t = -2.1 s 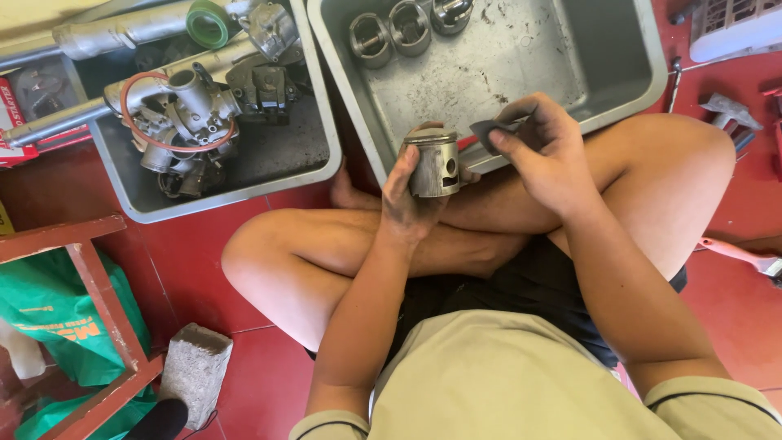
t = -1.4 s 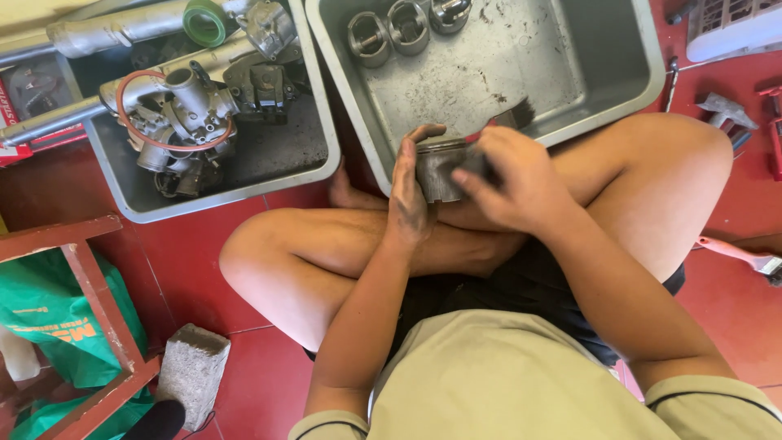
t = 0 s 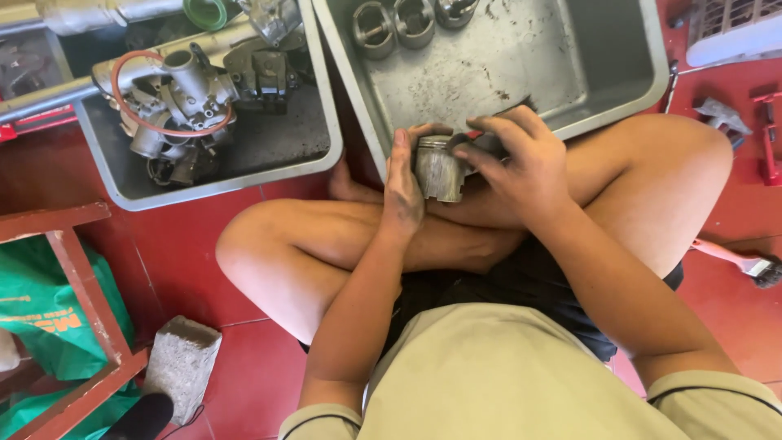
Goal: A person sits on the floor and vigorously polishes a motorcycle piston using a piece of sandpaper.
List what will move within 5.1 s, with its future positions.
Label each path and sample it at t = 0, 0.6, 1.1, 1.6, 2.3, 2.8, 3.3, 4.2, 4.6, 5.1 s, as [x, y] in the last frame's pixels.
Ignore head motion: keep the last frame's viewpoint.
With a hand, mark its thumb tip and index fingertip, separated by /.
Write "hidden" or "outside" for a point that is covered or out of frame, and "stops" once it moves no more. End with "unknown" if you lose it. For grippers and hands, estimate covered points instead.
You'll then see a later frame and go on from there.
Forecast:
silver metal piston: [439, 169] [440, 165] [437, 159] [443, 163] [434, 160] [448, 168] [457, 174] [454, 177] [440, 171] [396, 211]
dark gray sandpaper piece: [474, 145] [476, 151] [473, 145] [474, 137] [461, 163] [461, 179] [472, 170] [490, 155] [484, 143] [427, 223]
left hand: [398, 134]/[455, 129] [402, 135]/[452, 127] [406, 137]/[438, 121] [412, 140]/[442, 124] [392, 141]/[434, 126] [410, 149]/[455, 134] [443, 160]/[465, 140] [476, 206]/[446, 136] [483, 206]/[441, 121] [372, 193]/[396, 176]
right hand: [456, 149]/[470, 125] [468, 153]/[463, 139] [452, 162]/[458, 108] [471, 138]/[467, 108] [452, 166]/[462, 151] [456, 176]/[460, 171] [476, 180]/[467, 156] [474, 152]/[484, 147] [483, 139]/[470, 146] [418, 220]/[423, 211]

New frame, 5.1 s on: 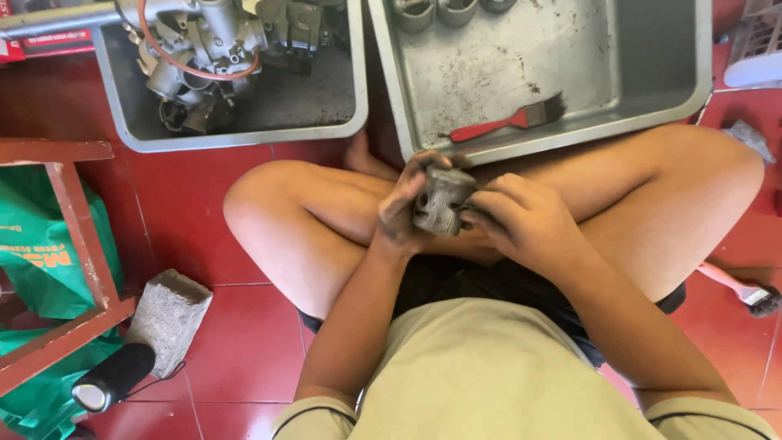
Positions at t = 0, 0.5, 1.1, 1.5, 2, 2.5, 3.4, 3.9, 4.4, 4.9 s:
silver metal piston: [442, 200] [433, 186] [452, 194] [459, 197] [458, 202] [457, 204] [458, 206] stops
dark gray sandpaper piece: [477, 215] [461, 193] [472, 202] [485, 193] hidden hidden [485, 197] hidden hidden hidden
left hand: [421, 179]/[445, 165] [418, 151]/[441, 154] [435, 157]/[456, 160] [444, 160]/[462, 161] [451, 162]/[465, 165] [446, 167]/[464, 171] [447, 168]/[463, 171] stops
right hand: [467, 211]/[473, 202] [449, 188]/[453, 184] [473, 200]/[466, 190] [478, 187]/[480, 179] [471, 215]/[465, 203] [468, 210]/[465, 205] [479, 189]/[487, 190] [471, 217]/[465, 211] [481, 199]/[480, 190] [486, 182]/[488, 175]

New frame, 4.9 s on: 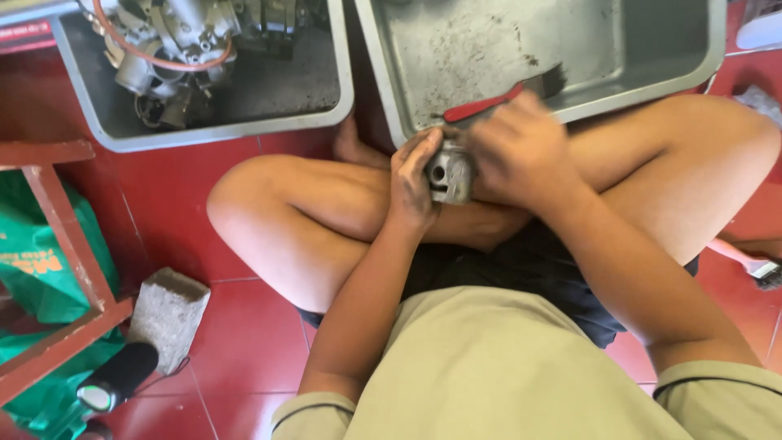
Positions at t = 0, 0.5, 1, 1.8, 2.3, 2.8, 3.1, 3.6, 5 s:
dark gray sandpaper piece: hidden [472, 135] [478, 140] [483, 163] [476, 160] [473, 142] [470, 143] [489, 146] [473, 139]
left hand: [436, 132]/[451, 135] [435, 136]/[454, 130] [442, 127]/[456, 131] [425, 127]/[464, 124] [425, 125]/[466, 123] [416, 126]/[458, 124] [425, 127]/[463, 124] [429, 124]/[467, 121] [423, 130]/[464, 121]
right hand: [474, 147]/[476, 138] [472, 129]/[477, 126] [472, 135]/[479, 135] [474, 162]/[485, 158] [466, 157]/[474, 151] [461, 135]/[472, 136] [459, 135]/[470, 138] [484, 142]/[494, 143] [474, 133]/[465, 126]

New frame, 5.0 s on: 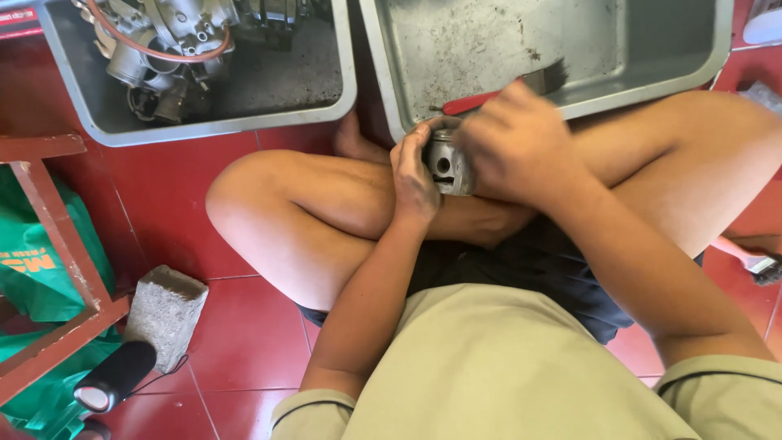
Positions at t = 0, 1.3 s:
right hand: [469, 137]/[460, 130] [474, 135]/[480, 136]

